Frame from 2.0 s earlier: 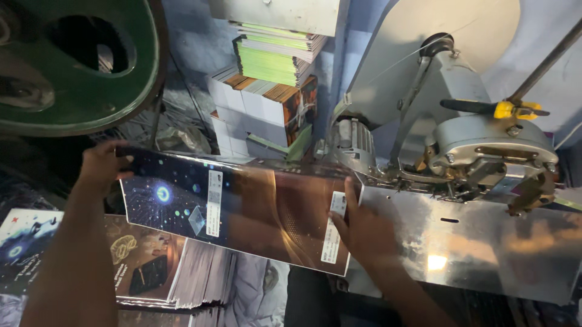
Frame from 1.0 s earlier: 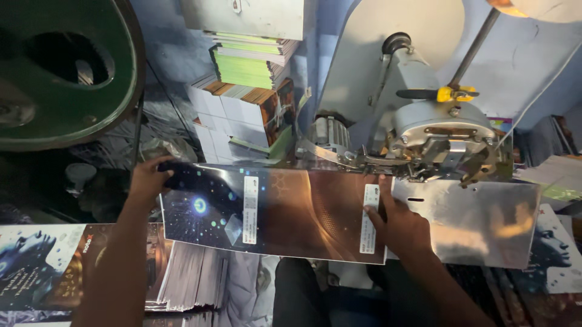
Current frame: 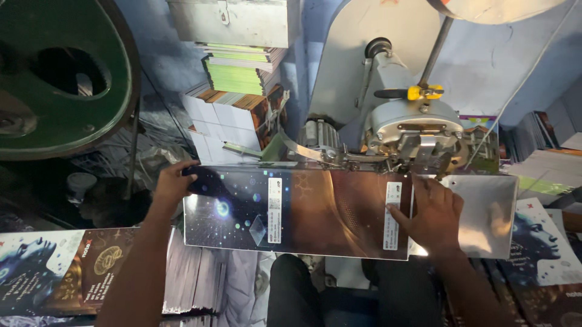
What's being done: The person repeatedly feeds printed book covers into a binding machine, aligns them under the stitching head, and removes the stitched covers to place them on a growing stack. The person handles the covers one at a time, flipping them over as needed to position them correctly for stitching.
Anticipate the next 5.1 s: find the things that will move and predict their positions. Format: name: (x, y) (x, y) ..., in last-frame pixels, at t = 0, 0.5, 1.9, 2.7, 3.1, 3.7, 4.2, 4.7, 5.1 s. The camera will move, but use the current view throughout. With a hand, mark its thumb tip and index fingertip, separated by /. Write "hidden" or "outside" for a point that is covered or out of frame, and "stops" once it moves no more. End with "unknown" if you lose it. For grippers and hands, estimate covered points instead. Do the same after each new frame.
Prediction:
folded booklet with glossy blue and brown cover: (293, 212) (300, 212) (344, 215) (362, 215) (378, 215) (386, 216) (414, 217) (420, 215) (422, 217)
left hand: (195, 178)/(197, 163) (201, 178)/(202, 163) (238, 183)/(233, 168) (256, 183)/(249, 167) (271, 184)/(266, 168) (278, 185)/(272, 168) (302, 193)/(298, 178) (309, 194)/(307, 180) (312, 195)/(310, 180)
right hand: (389, 209)/(415, 173) (399, 211)/(418, 173) (443, 208)/(466, 171) (401, 198)/(423, 168) (403, 198)/(422, 168) (409, 196)/(434, 167) (408, 198)/(422, 171) (414, 197)/(429, 168) (409, 196)/(428, 168)

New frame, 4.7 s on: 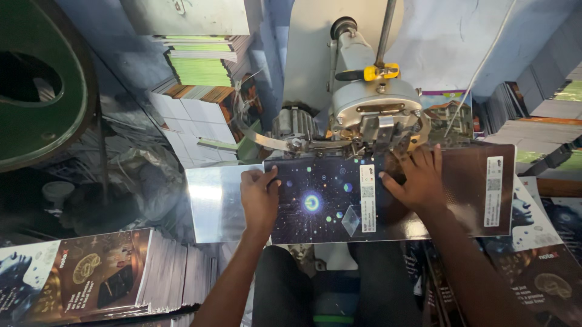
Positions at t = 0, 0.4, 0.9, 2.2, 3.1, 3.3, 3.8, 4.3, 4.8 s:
folded booklet with glossy blue and brown cover: (387, 195) (390, 197) (411, 195) (438, 196) (468, 192) (470, 191) (471, 192) (473, 193) (489, 195)
left hand: (278, 183)/(275, 169) (282, 183)/(279, 169) (297, 187)/(298, 168) (322, 190)/(326, 169) (344, 197)/(348, 176) (346, 198)/(350, 177) (347, 199)/(351, 177) (347, 201)/(351, 178) (355, 208)/(354, 174)
right hand: (382, 178)/(396, 148) (378, 177)/(395, 147) (378, 176)/(390, 149) (377, 176)/(396, 146) (388, 176)/(399, 152) (390, 175)/(403, 154) (395, 177)/(405, 155) (468, 185)/(450, 143) (484, 180)/(472, 149)

